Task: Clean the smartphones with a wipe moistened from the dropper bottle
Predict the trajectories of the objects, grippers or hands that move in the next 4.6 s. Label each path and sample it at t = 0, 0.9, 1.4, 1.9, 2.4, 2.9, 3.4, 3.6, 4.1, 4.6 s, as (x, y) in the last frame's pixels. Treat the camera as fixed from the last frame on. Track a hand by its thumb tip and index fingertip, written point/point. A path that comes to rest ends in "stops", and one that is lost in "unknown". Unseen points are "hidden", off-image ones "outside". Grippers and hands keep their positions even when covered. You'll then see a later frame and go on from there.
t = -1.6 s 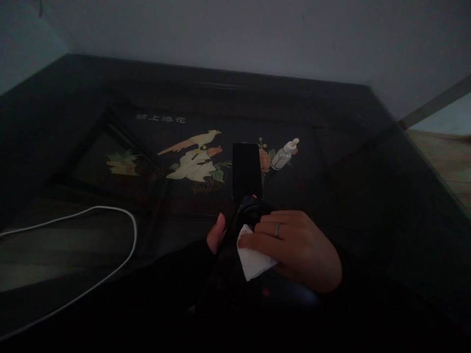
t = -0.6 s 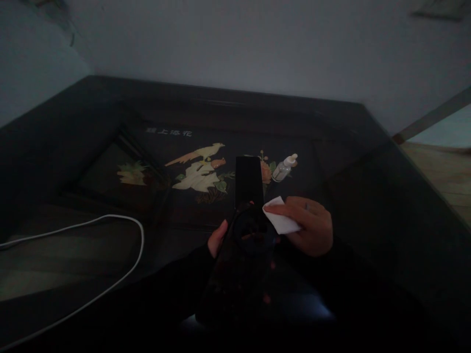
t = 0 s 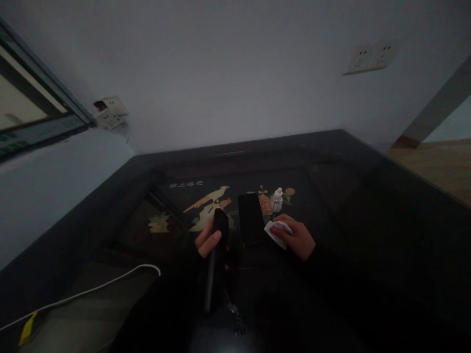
white wipe: (277, 232) (282, 228) (270, 219) (270, 225) (283, 217) (258, 246) (286, 219) (287, 222) (286, 215) (270, 229)
black phone case with charm chain: (216, 257) (213, 211) (209, 214) stops
dark blue smartphone: (251, 219) (251, 219) (251, 219) (254, 236) (258, 264) (258, 266) stops
left hand: (220, 227)/(219, 212) (226, 199)/(214, 187) (238, 209)/(236, 206) unknown
right hand: (271, 228)/(272, 232) (281, 230)/(283, 227) (267, 222)/(266, 221) (264, 228)/(265, 227) (298, 219)/(281, 213) (269, 255)/(253, 244) (292, 219)/(273, 207) (287, 223)/(272, 213) (285, 215)/(277, 211) (273, 235)/(258, 228)

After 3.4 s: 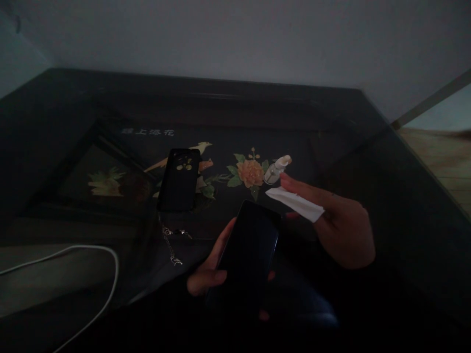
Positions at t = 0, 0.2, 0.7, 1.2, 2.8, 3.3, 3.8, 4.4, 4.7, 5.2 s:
white wipe: (296, 204) (298, 210) (303, 201) (269, 217) (241, 264) (239, 278) (238, 274) (239, 275) (238, 272) (242, 275)
dark blue smartphone: (244, 263) (245, 262) (243, 262) (247, 269) hidden hidden (243, 251) (239, 249) (238, 248) (237, 245)
left hand: (224, 275)/(238, 220) (225, 274)/(236, 219) (225, 274)/(232, 219) (225, 284)/(243, 227) unknown
right hand: (302, 203)/(281, 186) (295, 210)/(277, 195) (300, 201)/(289, 194) (272, 225)/(252, 214) (246, 286)/(228, 264) (249, 300)/(225, 272) (250, 292)/(224, 267) (250, 290)/(226, 264) (248, 291)/(225, 268) (253, 295)/(229, 269)

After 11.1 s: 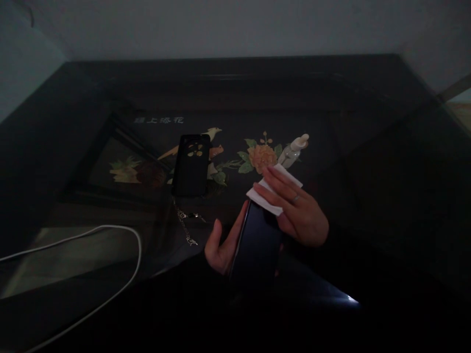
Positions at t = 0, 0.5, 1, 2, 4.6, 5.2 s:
white wipe: (274, 189) (269, 204) (259, 294) (296, 197) (254, 279) (289, 204)
dark blue smartphone: hidden hidden (253, 230) (257, 238) (257, 231) (245, 239)
right hand: (274, 219)/(252, 195) (268, 243)/(244, 218) (281, 341)/(240, 295) (302, 221)/(276, 194) (272, 324)/(236, 277) (300, 214)/(271, 188)

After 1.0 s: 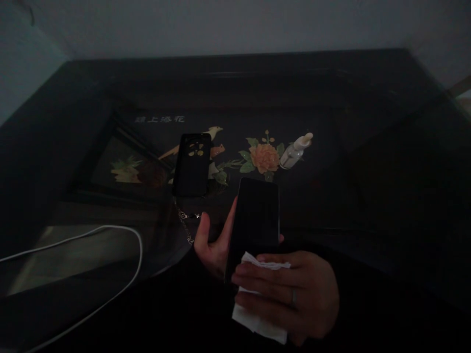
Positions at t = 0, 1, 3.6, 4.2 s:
white wipe: (261, 298) (299, 198) (256, 283) (293, 206)
dark blue smartphone: (255, 231) (258, 240) (259, 233) (246, 241)
left hand: (208, 214)/(244, 199) (214, 214)/(252, 201) (222, 218)/(246, 205) (223, 231)/(251, 213)
right hand: (284, 348)/(241, 298) (306, 223)/(278, 195) (275, 329)/(237, 279) (303, 216)/(274, 189)

